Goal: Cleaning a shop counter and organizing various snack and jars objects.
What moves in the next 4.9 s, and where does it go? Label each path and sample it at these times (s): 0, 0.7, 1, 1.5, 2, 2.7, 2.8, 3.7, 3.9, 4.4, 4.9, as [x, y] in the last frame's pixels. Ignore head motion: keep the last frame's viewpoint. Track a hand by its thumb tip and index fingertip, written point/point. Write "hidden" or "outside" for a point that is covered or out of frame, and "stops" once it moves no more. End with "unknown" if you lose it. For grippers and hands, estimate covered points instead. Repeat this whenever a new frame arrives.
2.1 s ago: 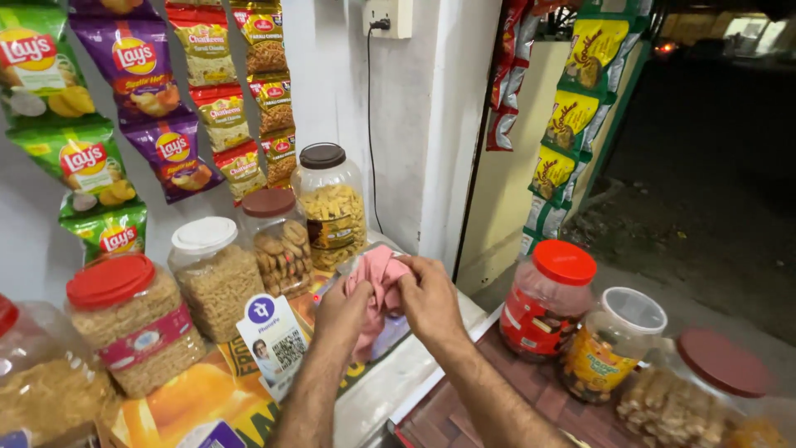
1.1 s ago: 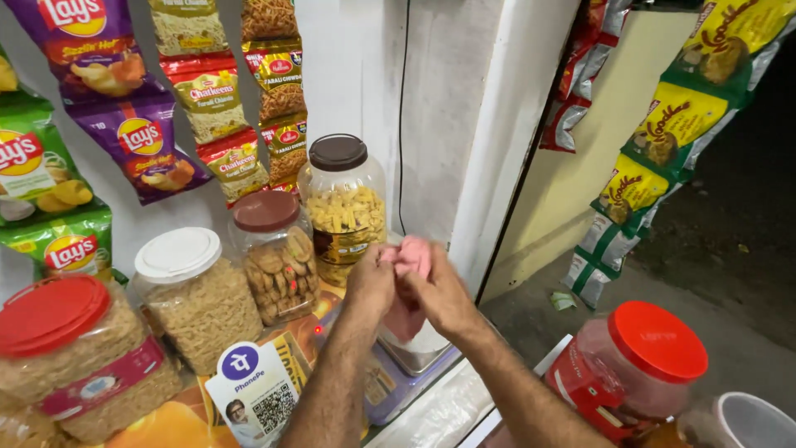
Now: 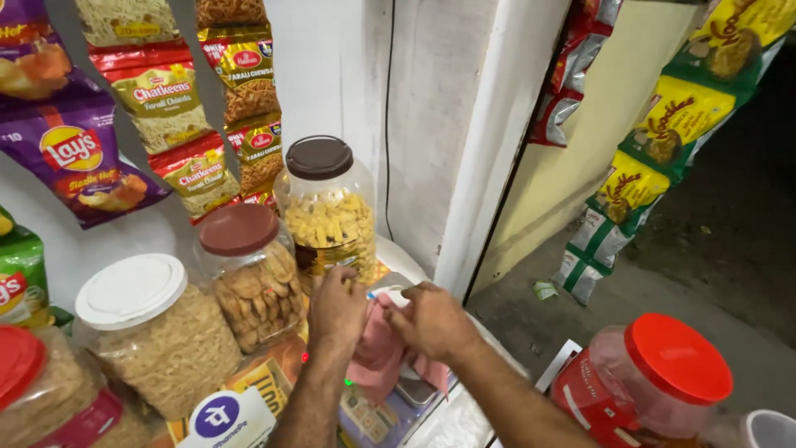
pink cleaning cloth: [383, 351] [380, 318] [371, 301] [371, 305] [407, 326] [392, 315] [391, 306] [410, 330] [410, 329] [378, 304] [389, 340]
left hand: [358, 281]/[352, 274] [384, 342]/[392, 322] [380, 323]/[382, 299] [376, 317]/[372, 292] [418, 327]/[411, 306] [399, 319]/[375, 300] [400, 315]/[375, 297] [391, 313]/[371, 304] [388, 310]/[370, 300] [385, 309]/[367, 295] [355, 302]/[344, 300]
right hand: [390, 309]/[406, 301] [395, 361]/[390, 316] [384, 342]/[383, 298] [381, 346]/[377, 305] [412, 368]/[415, 323] [381, 352]/[371, 318] [381, 349]/[374, 310] [399, 367]/[392, 322] [420, 349]/[422, 308] [376, 339]/[373, 306] [340, 374]/[328, 327]

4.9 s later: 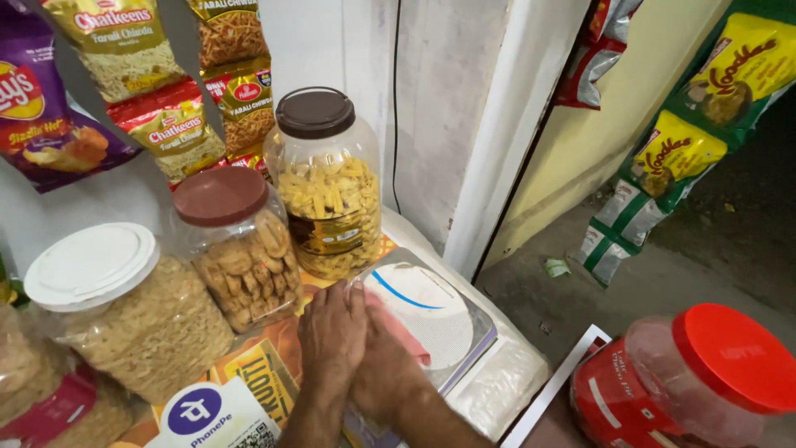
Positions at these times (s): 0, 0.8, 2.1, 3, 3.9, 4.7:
pink cleaning cloth: [396, 331] [394, 350] [400, 355] [386, 383] [399, 376] [391, 361]
left hand: [358, 288]/[345, 285] [343, 304]/[324, 296] [348, 312]/[325, 296] [346, 319]/[328, 299] [349, 322]/[327, 300] [355, 323]/[322, 299]
right hand: [340, 369]/[326, 315] [330, 378]/[316, 342] [339, 397]/[322, 355] [350, 417]/[329, 379] [326, 426]/[313, 369] [314, 399]/[302, 348]

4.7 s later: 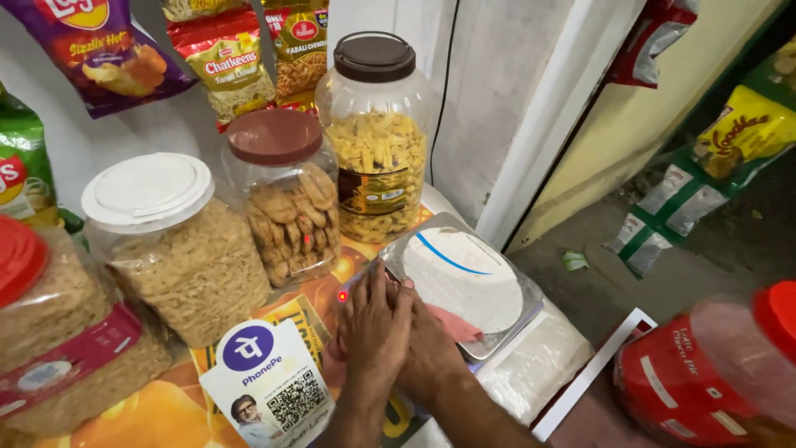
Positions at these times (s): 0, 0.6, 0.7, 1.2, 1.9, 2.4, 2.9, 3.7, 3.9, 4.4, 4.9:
pink cleaning cloth: [445, 324] [466, 341] [479, 358] [448, 272] [517, 281] [517, 269] [481, 230] [501, 248] [506, 247] [510, 228] [475, 209]
left hand: [409, 283]/[374, 258] [414, 282]/[374, 257] [415, 281]/[376, 259] [407, 285]/[391, 262] [481, 291]/[470, 258] [477, 283]/[467, 248] [465, 254]/[455, 224] [485, 272]/[475, 243] [499, 275]/[489, 247] [520, 250]/[501, 219] [494, 230]/[480, 205]
right hand: [367, 353]/[356, 303] [392, 364]/[378, 314] [408, 368]/[395, 323] [412, 315]/[402, 280] [506, 295]/[552, 268] [499, 261]/[516, 243] [468, 211]/[470, 209] [499, 263]/[519, 245] [513, 266]/[526, 244] [530, 247]/[510, 257] [490, 221]/[478, 237]

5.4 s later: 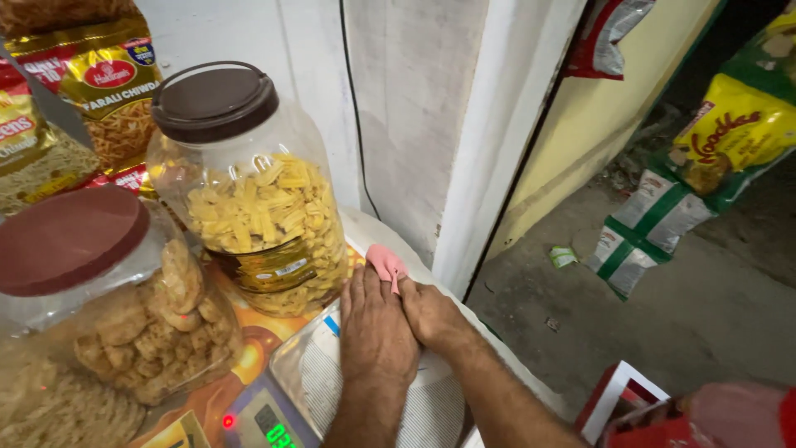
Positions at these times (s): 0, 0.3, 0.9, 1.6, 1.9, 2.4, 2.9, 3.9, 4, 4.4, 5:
pink cleaning cloth: [388, 266] [415, 286] [408, 295] [388, 303] [354, 291] [331, 309] [309, 346] outside outside outside outside
left hand: [406, 300]/[385, 267] [418, 304]/[388, 278] [409, 325]/[390, 289] [293, 290]/[294, 269] [302, 297]/[306, 282] [273, 335]/[276, 324] [249, 375]/[248, 353] outside outside outside outside/[217, 428]
right hand: [406, 275]/[405, 297] [418, 314]/[425, 308] [409, 317]/[429, 320] [295, 305]/[299, 294] [307, 310]/[313, 285] [262, 396]/[255, 369] [232, 427]/[226, 406] outside outside outside outside

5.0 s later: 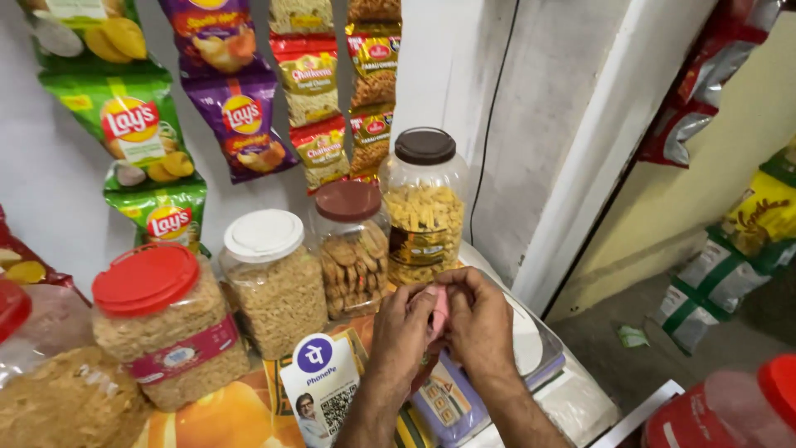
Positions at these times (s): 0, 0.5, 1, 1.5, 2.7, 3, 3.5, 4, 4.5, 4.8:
pink cleaning cloth: [437, 314] [425, 277] [425, 269] [430, 241] [450, 245] [450, 218] [446, 170] [441, 169] stops
left hand: [429, 289]/[426, 289] [420, 255]/[415, 243] [407, 232]/[425, 247] [408, 239]/[404, 220] [430, 187]/[407, 178] [430, 166]/[405, 152] [425, 141]/[401, 133] [418, 139]/[395, 135] stops
right hand: [452, 287]/[441, 282] [447, 270]/[425, 292] [444, 262]/[416, 274] [427, 242]/[413, 248] [464, 211]/[480, 203] [457, 186]/[482, 180] [461, 142]/[480, 148] [445, 133]/[459, 151] [441, 139]/[460, 151] [440, 145]/[458, 154]

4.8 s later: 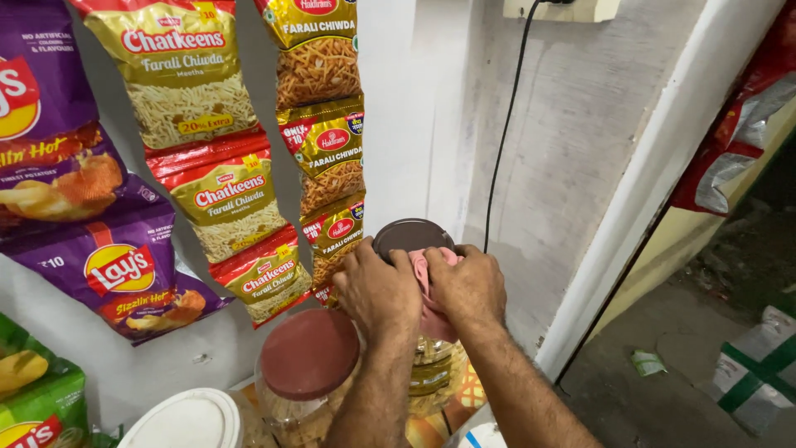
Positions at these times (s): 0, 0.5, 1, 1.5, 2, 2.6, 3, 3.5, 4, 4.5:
pink cleaning cloth: [432, 289] [436, 291] [468, 284] [502, 304] outside hidden hidden hidden hidden hidden
dark-lidded jar of yellow snacks: [417, 316] [417, 318] [437, 313] [451, 334] outside outside outside outside outside outside
left hand: [395, 254]/[365, 240] [390, 249]/[370, 235] [412, 230]/[394, 210] [420, 216]/[396, 187] [519, 359]/[470, 298] unknown
right hand: [430, 256]/[454, 256] [438, 253]/[460, 252] [476, 240]/[508, 236] [529, 239]/[549, 233] outside/[764, 430] unknown

